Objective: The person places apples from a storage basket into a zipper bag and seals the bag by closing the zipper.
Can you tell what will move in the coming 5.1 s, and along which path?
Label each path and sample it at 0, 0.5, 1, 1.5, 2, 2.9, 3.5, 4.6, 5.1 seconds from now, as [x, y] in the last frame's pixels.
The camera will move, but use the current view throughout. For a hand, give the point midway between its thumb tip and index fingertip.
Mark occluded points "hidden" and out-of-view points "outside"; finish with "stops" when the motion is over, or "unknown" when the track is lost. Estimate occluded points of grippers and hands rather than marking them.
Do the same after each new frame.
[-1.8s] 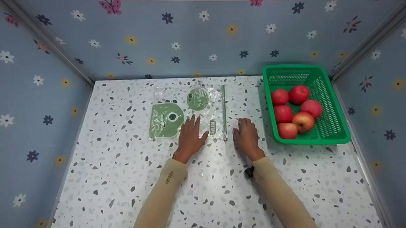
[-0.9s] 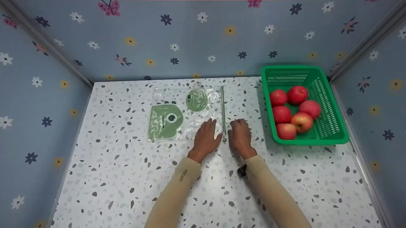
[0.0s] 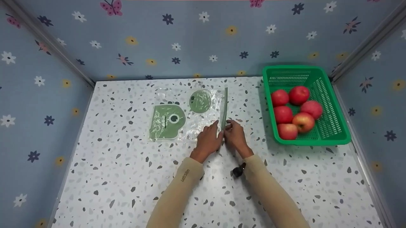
left hand: [215, 123] [214, 121] [213, 123] [212, 119] [210, 117] stops
right hand: [220, 123] [215, 127] [221, 124] [221, 121] [224, 122] [225, 121] [227, 115] [244, 115] [258, 112]

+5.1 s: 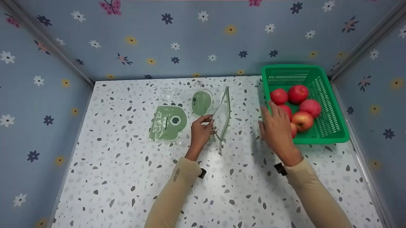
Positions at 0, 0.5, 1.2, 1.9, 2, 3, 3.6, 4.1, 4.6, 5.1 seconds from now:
red apple: [291, 130] [291, 130] [291, 130] [284, 130] [285, 130] hidden [284, 128] [286, 125] [287, 119] [286, 112]
right hand: [257, 111] [272, 112] [281, 120] [281, 124] [280, 125] unknown

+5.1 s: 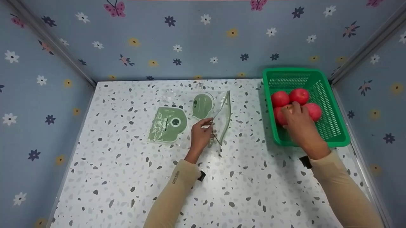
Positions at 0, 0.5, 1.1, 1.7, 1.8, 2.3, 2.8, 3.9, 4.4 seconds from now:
red apple: [287, 115] [280, 111] [261, 112] [246, 116] [244, 116] [234, 119] [228, 119] [222, 122] [221, 122]
right hand: [278, 114] [271, 111] [253, 113] [239, 116] [237, 117] [227, 119] [220, 120] [213, 121] [212, 122]

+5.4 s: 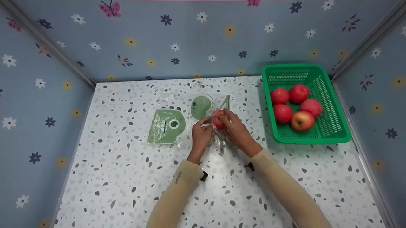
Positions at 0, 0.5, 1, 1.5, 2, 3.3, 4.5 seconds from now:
right hand: [216, 118] [230, 119] [243, 116] [261, 108] [279, 109] [293, 119] [292, 117]

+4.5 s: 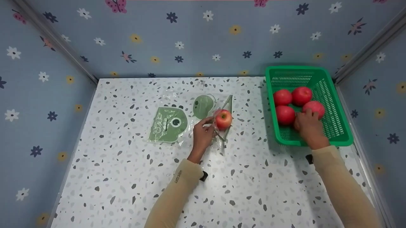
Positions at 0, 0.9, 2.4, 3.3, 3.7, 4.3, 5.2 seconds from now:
red and yellow apple: [303, 123] [303, 124] [287, 110] [257, 115] [249, 120] [243, 123] [236, 123]
right hand: [294, 119] [295, 117] [279, 108] [251, 114] [244, 117] [238, 120] [231, 120]

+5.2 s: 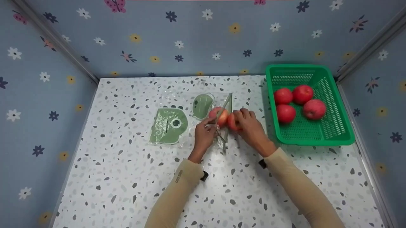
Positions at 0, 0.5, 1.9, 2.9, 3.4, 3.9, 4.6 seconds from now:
red and yellow apple: [236, 122] [231, 121] [223, 122] stops
right hand: [231, 119] [226, 118] [213, 117] [216, 115] [229, 115] [243, 112] [263, 107]

